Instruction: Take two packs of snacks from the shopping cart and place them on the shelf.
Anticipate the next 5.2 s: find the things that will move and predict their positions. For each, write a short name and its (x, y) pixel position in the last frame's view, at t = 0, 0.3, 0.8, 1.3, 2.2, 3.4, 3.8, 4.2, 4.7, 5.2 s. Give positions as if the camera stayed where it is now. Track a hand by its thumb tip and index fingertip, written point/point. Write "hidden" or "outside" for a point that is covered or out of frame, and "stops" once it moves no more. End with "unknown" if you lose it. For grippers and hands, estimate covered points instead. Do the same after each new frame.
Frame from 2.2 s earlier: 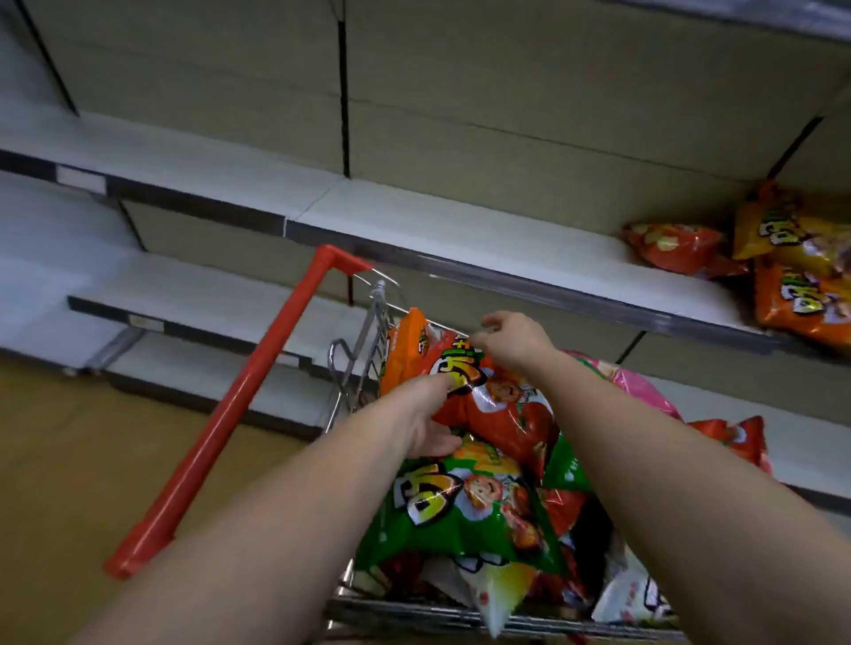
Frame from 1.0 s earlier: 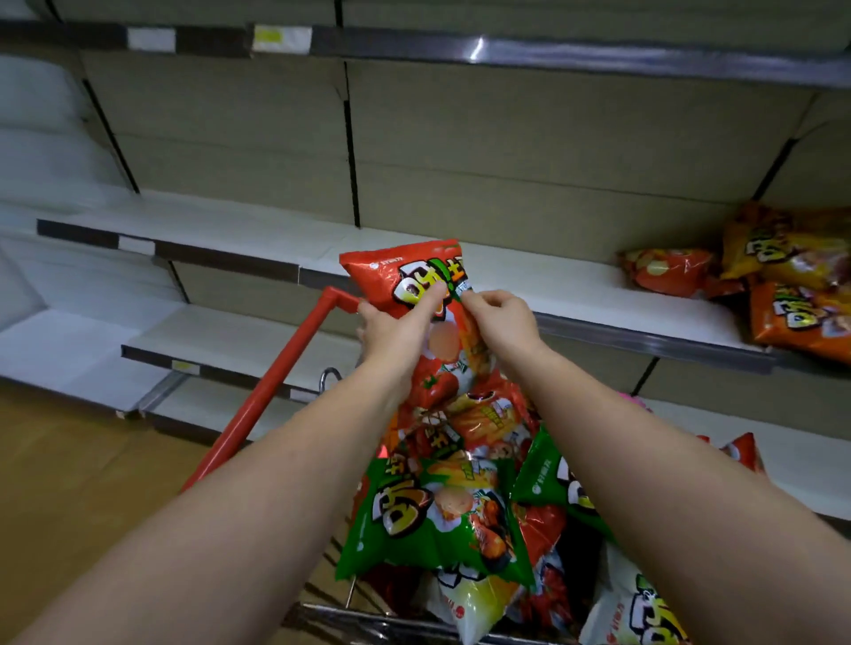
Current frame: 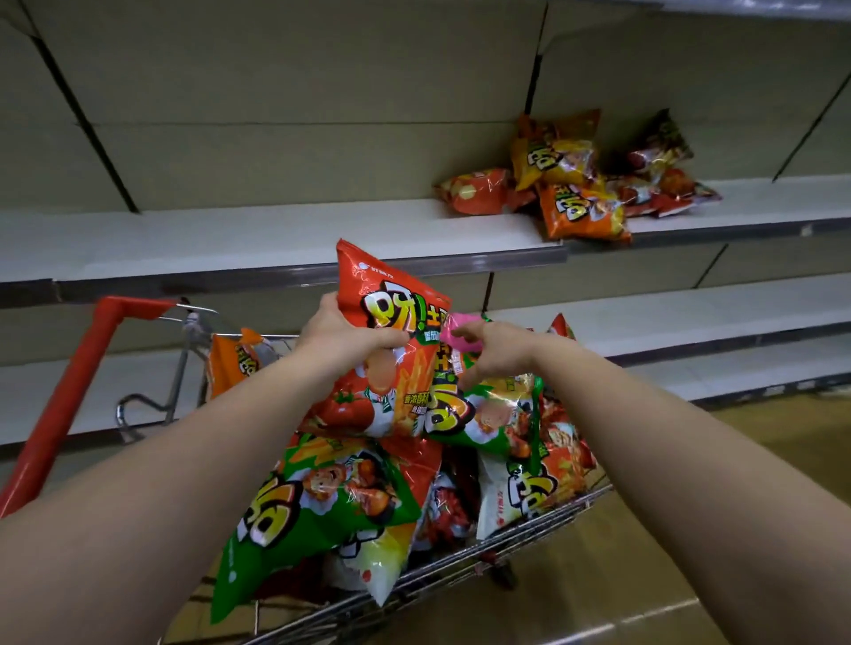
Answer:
red tomato snack bag: (383, 351) (375, 357) (387, 312) (424, 165) outside outside outside outside outside outside
green potato snack bag: (487, 407) (484, 409) (501, 342) (574, 190) outside outside outside outside outside outside
left hand: (408, 330)/(355, 299) (398, 341)/(349, 309) (414, 288)/(355, 248) (462, 127)/(360, 59) outside outside outside outside outside outside
right hand: (454, 387)/(450, 325) (448, 393)/(457, 343) (470, 320)/(509, 299) (570, 152)/(649, 147) outside outside outside outside outside outside

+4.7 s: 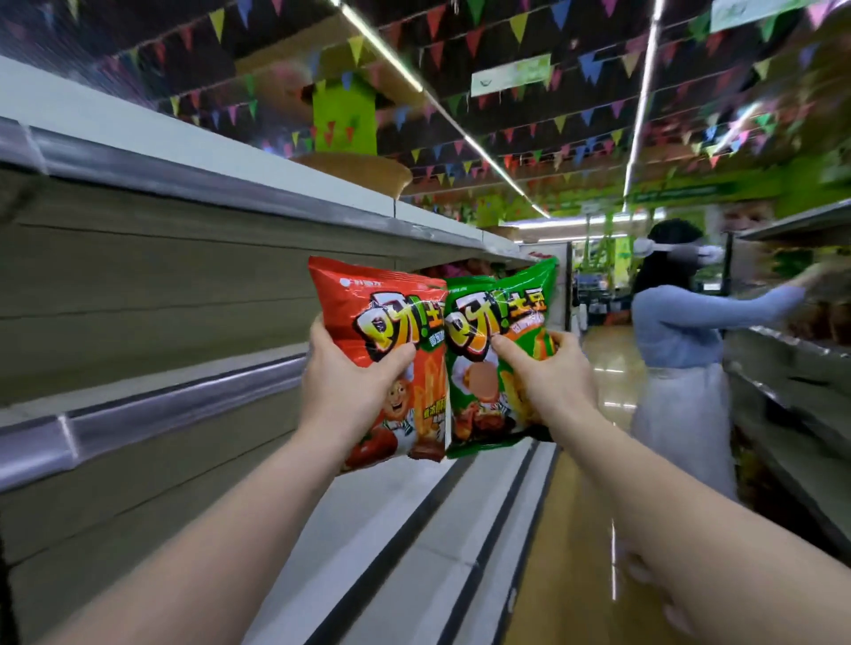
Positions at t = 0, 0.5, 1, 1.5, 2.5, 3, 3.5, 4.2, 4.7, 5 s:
red tomato snack bag: (388, 363) (444, 329) (478, 302) (475, 292) hidden hidden (461, 288) (434, 289) (430, 287) (439, 285)
green potato snack bag: (497, 359) (507, 332) (516, 310) (493, 296) (437, 292) (413, 288) (415, 288) hidden hidden hidden
left hand: (411, 343)/(346, 306) (460, 316)/(415, 297) (489, 287)/(451, 278) (485, 276)/(450, 272) unknown
right hand: (495, 333)/(535, 333) (508, 314)/(531, 317) (520, 293)/(530, 297) (497, 277)/(505, 277) (433, 273)/(427, 283) (416, 274)/(408, 280) (422, 270)/(415, 272) (434, 293)/(428, 286) (433, 294)/(428, 282) (438, 288)/(435, 275)

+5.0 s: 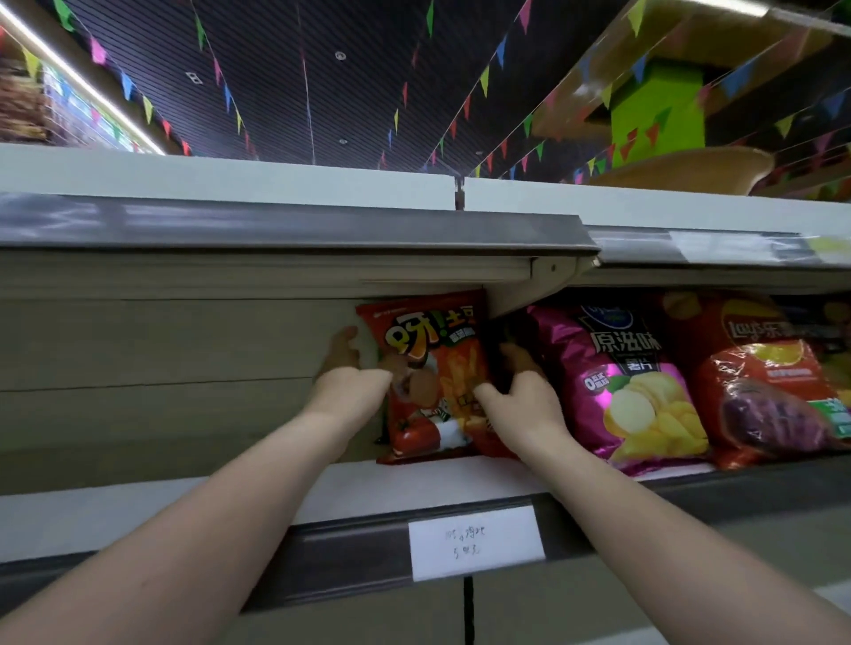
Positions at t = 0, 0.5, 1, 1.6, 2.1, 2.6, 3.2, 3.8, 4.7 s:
red tomato snack bag: (432, 378) (441, 393) hidden hidden hidden hidden hidden hidden hidden
left hand: (398, 355)/(360, 322) (194, 375)/(166, 346) unknown
right hand: (474, 379)/(498, 339) (271, 392)/(285, 349) outside unknown

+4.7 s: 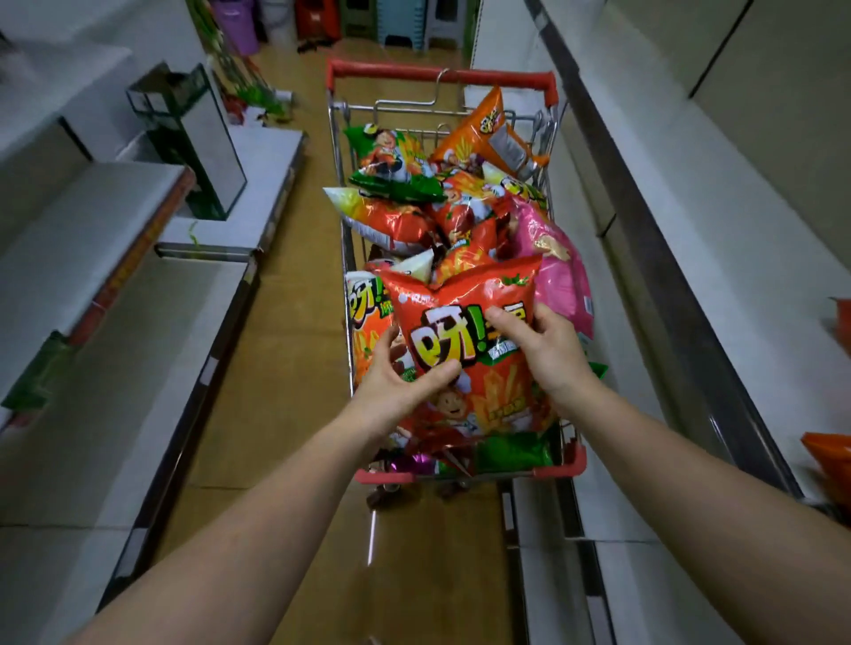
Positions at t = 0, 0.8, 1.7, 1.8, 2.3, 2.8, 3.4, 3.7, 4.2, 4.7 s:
red tomato snack bag: (468, 356) (378, 302) (400, 233) (411, 216) (628, 13) outside hidden hidden hidden hidden
red tomato snack bag: (469, 251) (475, 287) (526, 214) (548, 198) outside hidden hidden hidden hidden hidden
left hand: (465, 360)/(400, 318) (365, 260)/(349, 273) (427, 176)/(364, 187) (438, 165)/(373, 164) outside unknown
right hand: (485, 309)/(488, 303) (432, 252)/(492, 243) (490, 198)/(579, 137) (511, 184)/(597, 120) outside unknown

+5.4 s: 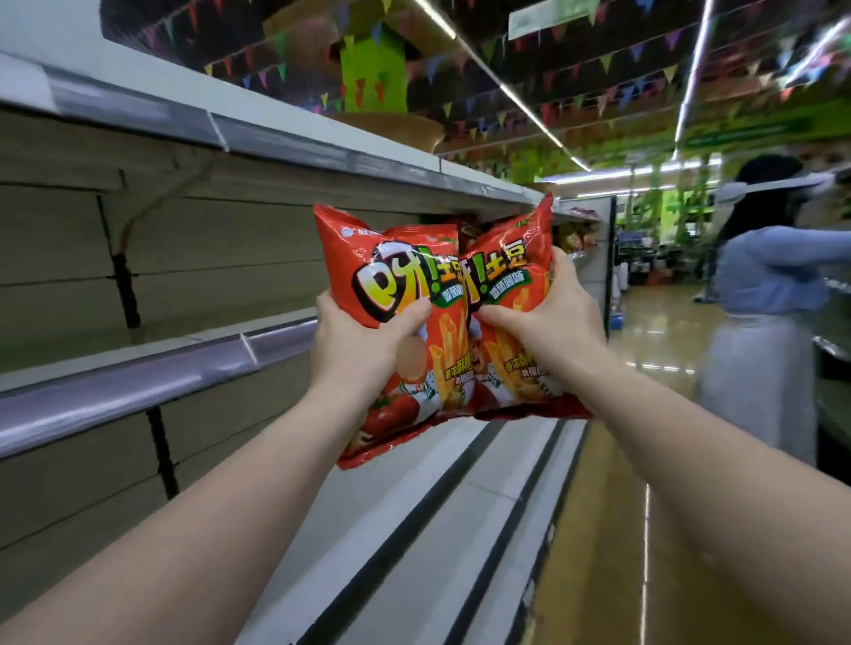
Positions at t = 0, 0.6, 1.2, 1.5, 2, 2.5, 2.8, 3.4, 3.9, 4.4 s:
red tomato snack bag: (403, 335) (504, 315) (537, 267) (524, 254) (523, 246) (542, 237) (536, 243) (507, 246) (462, 247) (452, 245)
red tomato snack bag: (516, 317) (585, 307) (582, 261) (564, 247) (519, 251) (488, 245) (487, 249) (506, 241) stops
left hand: (437, 293)/(374, 281) (534, 284)/(487, 278) (566, 243)/(517, 247) (546, 231)/(507, 236) (524, 232)/(509, 242) (536, 222)/(502, 235) (519, 230)/(504, 242) (492, 226)/(480, 242) (458, 235)/(451, 238) (454, 241)/(441, 228)
right hand: (478, 303)/(538, 241) (561, 294)/(603, 254) (573, 251)/(596, 222) (552, 235)/(570, 215) (515, 237)/(514, 241) (491, 232)/(486, 236) (494, 238)/(485, 240) (502, 236)/(475, 224) (436, 243)/(430, 242) (429, 249)/(425, 238)

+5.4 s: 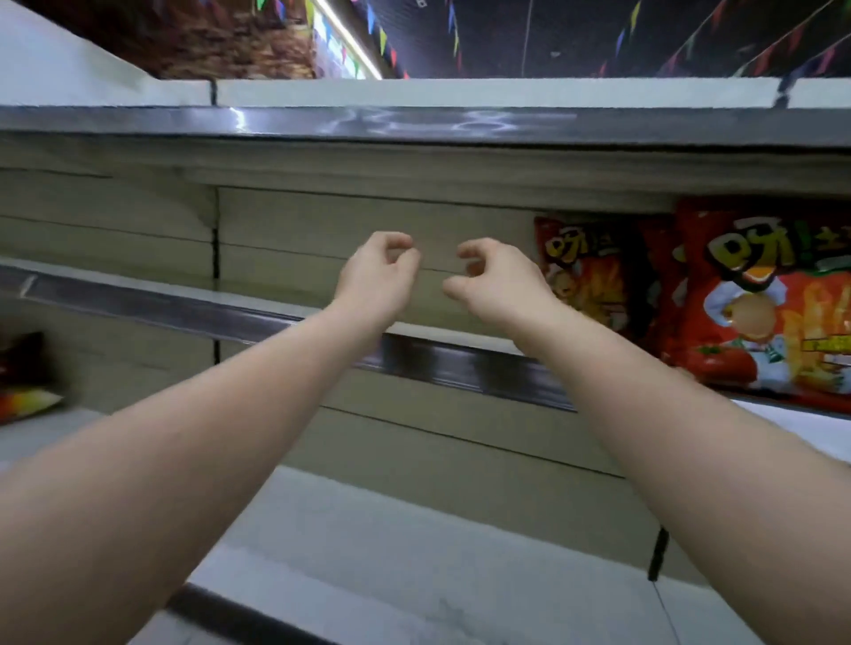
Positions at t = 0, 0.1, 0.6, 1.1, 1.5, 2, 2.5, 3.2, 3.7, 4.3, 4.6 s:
left hand: (414, 249)/(417, 238) (369, 253)/(372, 242) (38, 254)/(53, 246) outside outside outside outside outside outside outside outside
right hand: (444, 273)/(451, 238) (403, 274)/(410, 241) (72, 284)/(89, 251) outside outside outside outside outside outside outside outside

